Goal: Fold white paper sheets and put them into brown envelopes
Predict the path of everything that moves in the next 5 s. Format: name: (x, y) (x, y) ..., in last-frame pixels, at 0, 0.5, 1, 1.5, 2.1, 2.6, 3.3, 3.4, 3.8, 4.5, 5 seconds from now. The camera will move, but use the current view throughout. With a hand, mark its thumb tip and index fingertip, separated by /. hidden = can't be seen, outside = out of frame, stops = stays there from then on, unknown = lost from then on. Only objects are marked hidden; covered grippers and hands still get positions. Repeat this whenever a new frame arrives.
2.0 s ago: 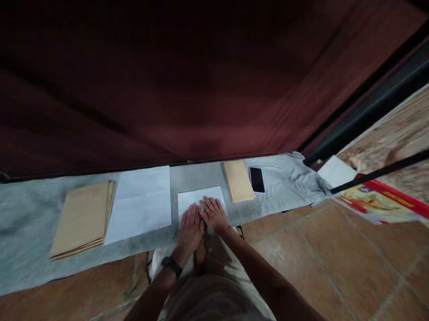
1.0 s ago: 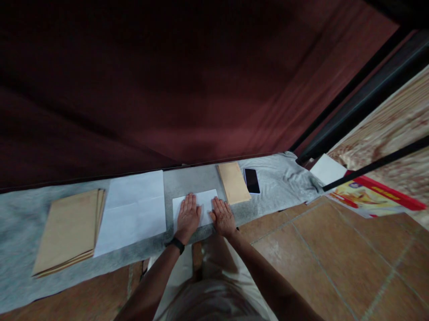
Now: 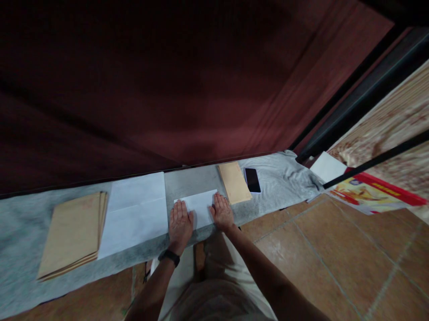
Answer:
left hand: (191, 214)/(183, 202) (191, 214)/(182, 202) (201, 231)/(198, 216) (201, 232)/(196, 216) (177, 225)/(174, 213) (208, 219)/(212, 208) (192, 212)/(187, 200) (191, 218)/(188, 205) (189, 241)/(199, 227) (185, 222)/(186, 225) (184, 210)/(184, 213)
right hand: (211, 208)/(214, 196) (223, 219)/(224, 207) (223, 214)/(225, 212) (220, 209)/(221, 210) (213, 217)/(209, 219) (217, 232)/(207, 226) (217, 233)/(207, 226) (218, 233)/(207, 226) (217, 234)/(208, 228) (215, 213)/(215, 217) (212, 203)/(213, 206)

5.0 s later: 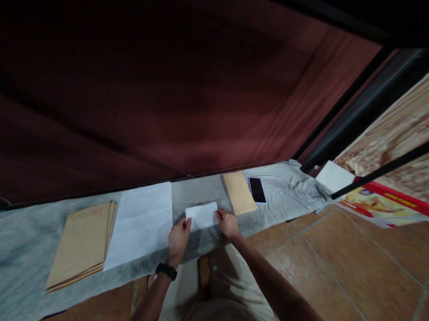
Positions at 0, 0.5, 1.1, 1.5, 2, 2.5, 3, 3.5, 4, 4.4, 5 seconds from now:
left hand: (189, 220)/(189, 223) (189, 219)/(187, 222) (189, 219)/(187, 221) (192, 219)/(190, 215) (206, 224)/(200, 212) (198, 226)/(193, 213) (197, 227)/(196, 214) (214, 223)/(212, 210) (201, 225)/(197, 212) (196, 228)/(194, 214) (198, 227)/(195, 213)
right hand: (217, 213)/(218, 216) (216, 212)/(218, 213) (204, 222)/(206, 210) (204, 223)/(206, 210) (208, 222)/(208, 209) (217, 219)/(217, 207) (206, 226)/(207, 213) (215, 224)/(214, 212) (214, 224)/(214, 211) (206, 229)/(205, 216) (215, 234)/(215, 219)

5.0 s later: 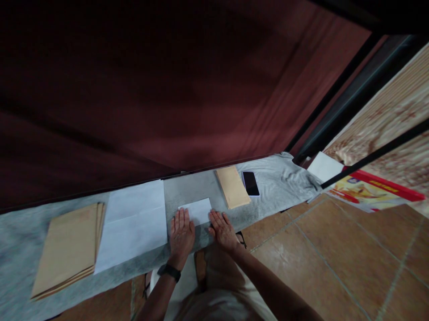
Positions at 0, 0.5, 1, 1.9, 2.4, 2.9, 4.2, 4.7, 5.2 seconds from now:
left hand: (192, 224)/(188, 210) (209, 220)/(207, 206) (193, 227)/(188, 214) (192, 223)/(191, 209) (186, 226)/(182, 213) (187, 218)/(183, 207) (183, 219)/(182, 207) (200, 229)/(201, 213) (196, 228)/(194, 212)
right hand: (210, 229)/(209, 215) (210, 229)/(208, 216) (213, 231)/(212, 217) (209, 213)/(207, 202) (212, 220)/(209, 208) (206, 225)/(203, 213) (204, 224)/(201, 214) (197, 218)/(193, 209) (200, 221)/(199, 208)

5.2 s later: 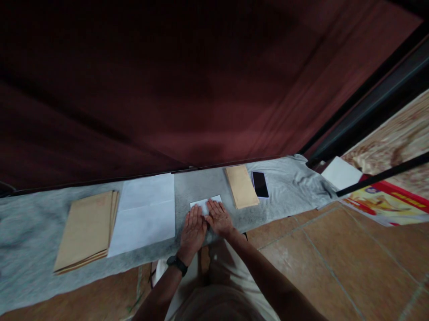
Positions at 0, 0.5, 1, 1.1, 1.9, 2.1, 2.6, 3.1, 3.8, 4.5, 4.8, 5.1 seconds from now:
left hand: (203, 223)/(201, 208) (197, 223)/(194, 208) (208, 237)/(209, 221) (206, 237)/(207, 221) (202, 229)/(201, 213) (205, 216)/(206, 202) (201, 217)/(199, 204) (200, 219)/(195, 205) (212, 232)/(209, 216) (213, 232)/(210, 215) (209, 232)/(203, 215) (209, 233)/(206, 214)
right hand: (206, 217)/(207, 204) (218, 216)/(219, 203) (211, 228)/(209, 215) (211, 233)/(209, 219) (217, 221)/(215, 208) (206, 213)/(204, 202) (212, 211)/(214, 199) (216, 211)/(218, 199) (206, 219)/(203, 208) (215, 218)/(215, 204) (218, 218)/(219, 204) (218, 218)/(219, 205)

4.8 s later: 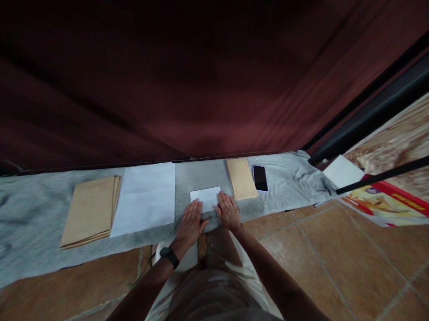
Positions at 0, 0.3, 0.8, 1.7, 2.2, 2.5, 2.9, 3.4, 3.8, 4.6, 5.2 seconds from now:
left hand: (206, 221)/(202, 204) (207, 222)/(204, 203) (211, 221)/(210, 203) (200, 209)/(198, 196) (199, 209)/(196, 197) (198, 209)/(193, 197) (196, 211)/(191, 198) (206, 217)/(206, 203) (203, 224)/(201, 209) (204, 207)/(204, 194) (198, 208)/(196, 195)
right hand: (216, 208)/(218, 195) (216, 208)/(218, 195) (217, 208)/(219, 195) (207, 205)/(207, 193) (205, 203)/(208, 193) (213, 202)/(216, 191) (216, 203)/(220, 192) (212, 209)/(212, 197) (216, 217)/(217, 204) (206, 203)/(205, 193) (212, 202)/(216, 190)

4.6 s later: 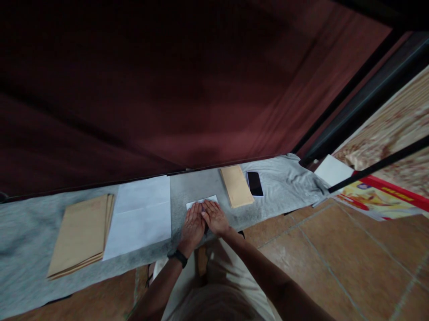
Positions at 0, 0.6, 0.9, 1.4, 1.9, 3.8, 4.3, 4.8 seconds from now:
brown envelope: (80, 234) (80, 234) (80, 234) (80, 234) (80, 234) (162, 217) (176, 230) (186, 235)
left hand: (202, 218)/(201, 205) (196, 220)/(193, 206) (195, 220)/(191, 207) (194, 226)/(189, 213) (198, 237)/(194, 222) (176, 235)/(169, 239) (189, 243)/(191, 244) (190, 248)/(188, 219)
right hand: (203, 214)/(202, 204) (209, 212)/(212, 199) (211, 212)/(214, 200) (214, 212)/(215, 199) (207, 222)/(206, 210) (200, 220)/(192, 217) (198, 227)/(195, 228) (205, 231)/(202, 230)

